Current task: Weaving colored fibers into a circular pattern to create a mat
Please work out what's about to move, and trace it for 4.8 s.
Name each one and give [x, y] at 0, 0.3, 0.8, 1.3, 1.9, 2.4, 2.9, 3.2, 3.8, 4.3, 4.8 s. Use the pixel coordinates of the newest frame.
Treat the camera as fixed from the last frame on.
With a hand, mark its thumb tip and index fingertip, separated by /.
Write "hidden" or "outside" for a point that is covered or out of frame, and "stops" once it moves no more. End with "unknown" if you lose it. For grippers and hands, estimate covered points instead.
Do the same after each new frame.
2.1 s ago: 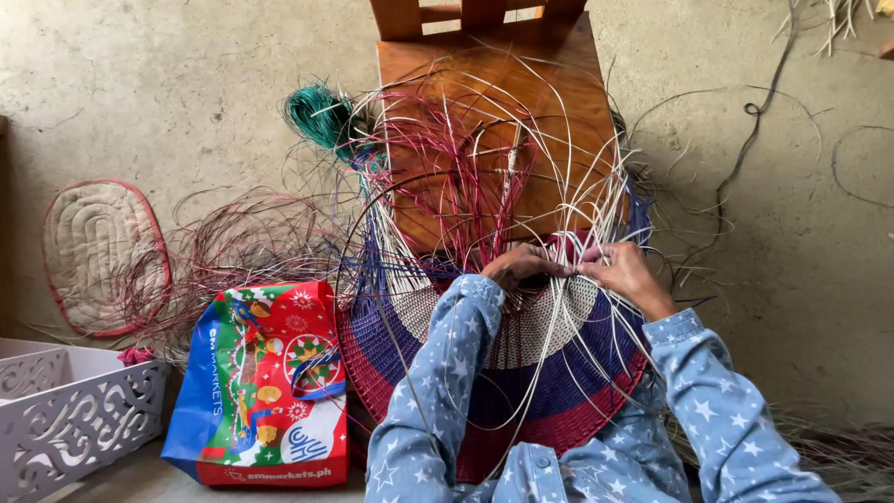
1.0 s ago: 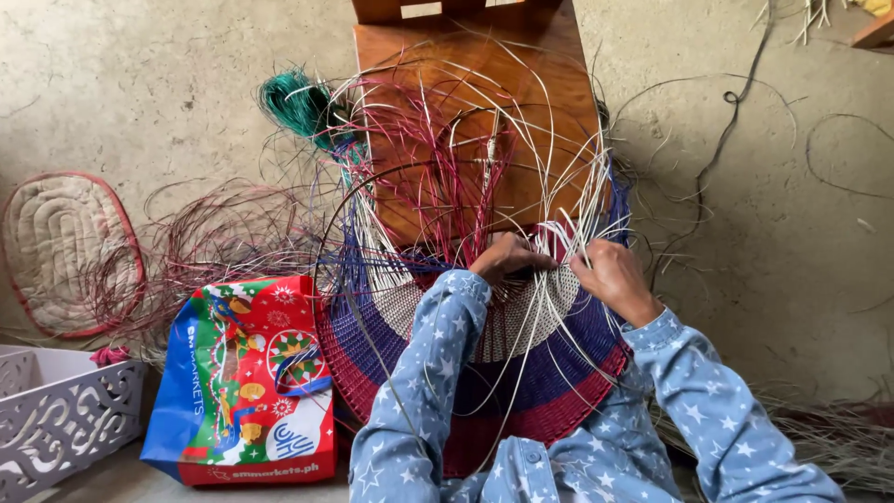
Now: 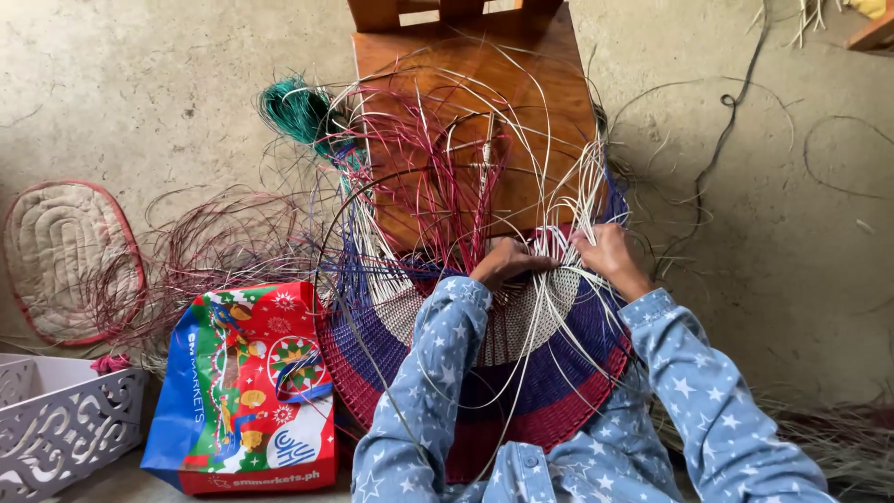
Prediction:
bunch of white fibers: [585, 210] [578, 212] [586, 226] [578, 224] [582, 224] [580, 223] [582, 213] [596, 204] [579, 204] [565, 221] [583, 212]
right hand: [573, 243]/[572, 240] [565, 254]/[568, 251] [561, 268]/[569, 270] [572, 268]/[578, 270] [569, 261]/[574, 271] [572, 267]/[587, 276] [566, 240]/[567, 259] [573, 219]/[575, 211] [564, 240]/[570, 233] [559, 268]/[574, 271] [568, 238]/[579, 267]

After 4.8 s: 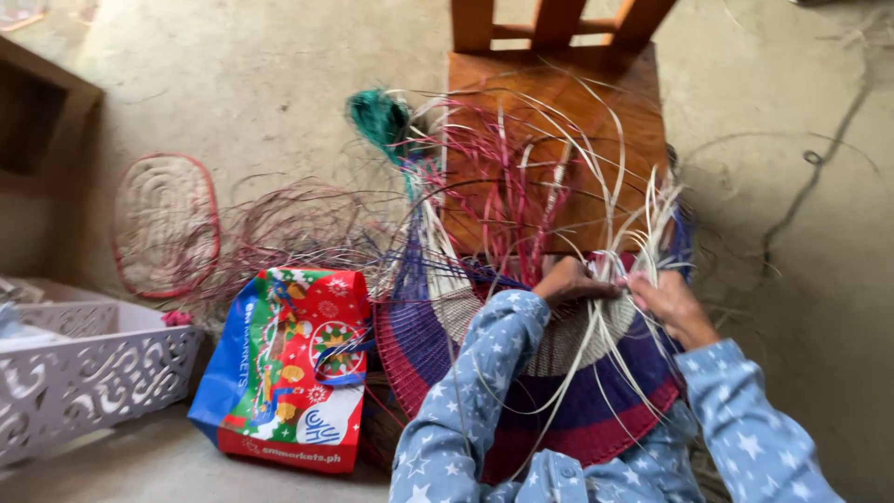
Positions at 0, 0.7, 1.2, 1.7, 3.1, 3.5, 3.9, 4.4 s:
bunch of white fibers: [650, 251] [651, 253] [643, 248] [627, 259] [645, 254] [636, 251] [631, 282] [653, 267]
right hand: [630, 275]/[637, 305] [635, 288]/[634, 284] [629, 269]/[644, 279] [630, 299]/[640, 300] [628, 283]/[630, 289] [624, 282]/[636, 290] [613, 323]/[622, 325] [636, 293]/[645, 317]

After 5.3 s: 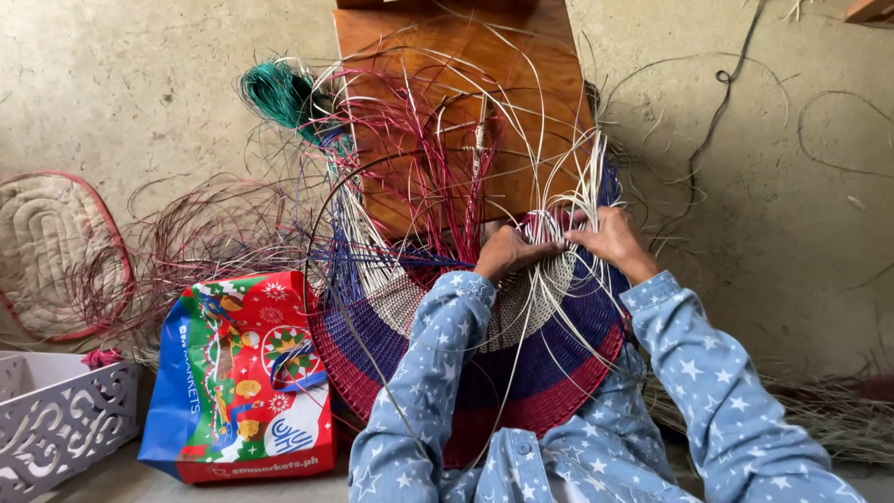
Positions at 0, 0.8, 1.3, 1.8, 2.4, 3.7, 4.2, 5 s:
striped circular woven mat: [482, 338] [482, 339] [478, 340] [479, 341] [480, 339] [481, 337] [475, 335] [468, 317]
bunch of white fibers: [585, 203] [579, 226] [589, 212] [589, 213] [588, 188] [569, 202] [601, 209] [619, 181]
left hand: [559, 251]/[530, 261] [556, 254]/[527, 257] [556, 252]/[533, 259] [554, 249]/[524, 263] [558, 249]/[523, 253] [560, 246]/[524, 254] [567, 225]/[553, 226] [620, 274]/[617, 210]
right hand: [570, 239]/[572, 229] [576, 262]/[591, 267] [574, 237]/[575, 259] [574, 243]/[578, 264] [584, 224]/[577, 201] [572, 233]/[584, 229] [587, 243]/[586, 213] [609, 208]/[610, 179]

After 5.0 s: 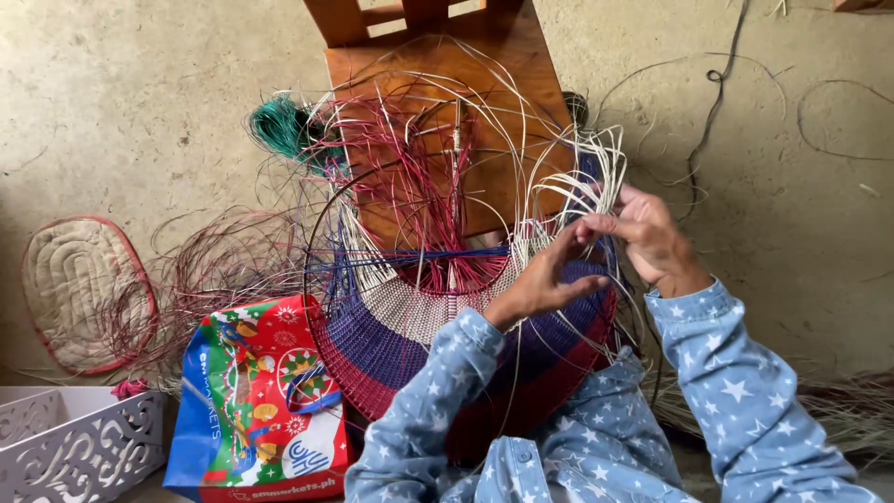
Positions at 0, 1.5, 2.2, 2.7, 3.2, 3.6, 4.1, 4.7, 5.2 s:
striped circular woven mat: [461, 338] [461, 338] [461, 338] [461, 338] [461, 338] [476, 350] [477, 341] [465, 361] [465, 361]
bunch of white fibers: [594, 196] [614, 135] [620, 197] [565, 272] [524, 272] [588, 225] [594, 226] [576, 253] [489, 341]
left hand: [601, 285]/[594, 224] [621, 358]/[624, 304] [547, 372]/[546, 372] [521, 365]/[524, 360] [519, 355]/[525, 342] [506, 333]/[501, 288] [548, 301]/[540, 277] [534, 365]/[545, 373] [364, 472]/[365, 461]
right hand: [585, 222]/[585, 194] [637, 118]/[595, 94] outside [719, 21]/[752, 17] [519, 289]/[502, 252] [537, 273]/[538, 265] [682, 186]/[700, 177] [639, 74]/[648, 121] [541, 193]/[545, 169]

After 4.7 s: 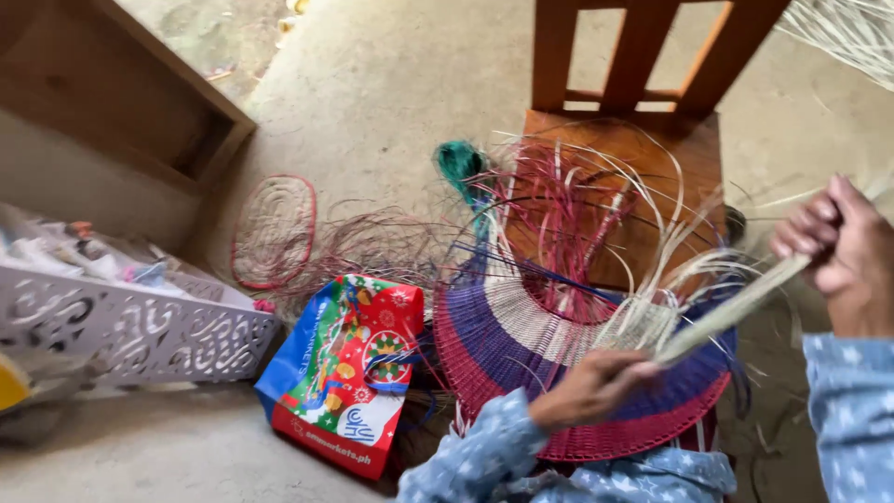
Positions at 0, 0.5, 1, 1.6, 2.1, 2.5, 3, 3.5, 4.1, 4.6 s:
striped circular woven mat: [576, 363] [576, 363] [563, 360] [583, 344] [592, 347] [595, 334] [582, 344] [567, 354] stops
bunch of white fibers: [712, 324] [590, 371] [543, 397] [680, 310] [672, 243] [692, 273] [677, 275] stops
bunch of purple fibers: [724, 286] [724, 286] [724, 286] [724, 286] [724, 286] [724, 286] [724, 286] [744, 359] [736, 348] [728, 336]
left hand: [649, 367]/[655, 385] [451, 410]/[454, 402] [352, 343]/[315, 361] [688, 315]/[678, 306] [746, 131]/[747, 140] [711, 304]/[697, 300] [678, 337]/[669, 329] [677, 349]/[671, 342] [681, 336]/[676, 338] [675, 347]/[666, 345]
right hand: [839, 173]/[836, 215] [699, 250]/[710, 235] [581, 383]/[580, 370] [589, 390]/[589, 376] [592, 391]/[589, 377] [610, 388]/[614, 364] [702, 383]/[742, 368] [704, 368]/[722, 352] [681, 349]/[692, 341] [675, 348]/[682, 348]

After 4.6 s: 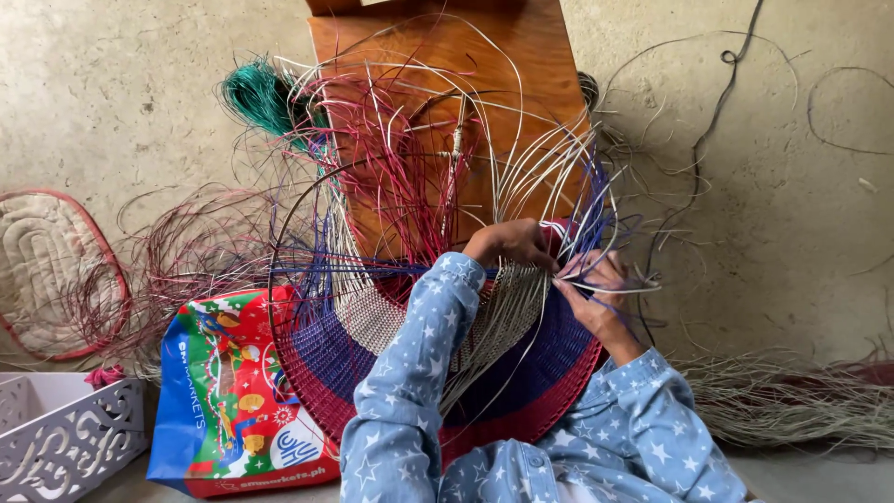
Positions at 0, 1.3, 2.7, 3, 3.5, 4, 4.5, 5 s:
bunch of purple fibers: [598, 265] [590, 280] [612, 235] [610, 271] [609, 231] [599, 229] [605, 247] [606, 264]
right hand: [554, 278]/[559, 277] [550, 285]/[552, 285] [565, 239]/[572, 238] [554, 272]/[560, 271] [557, 247]/[565, 248] [559, 239]/[565, 236] [563, 258]/[568, 255] [554, 270]/[558, 269]

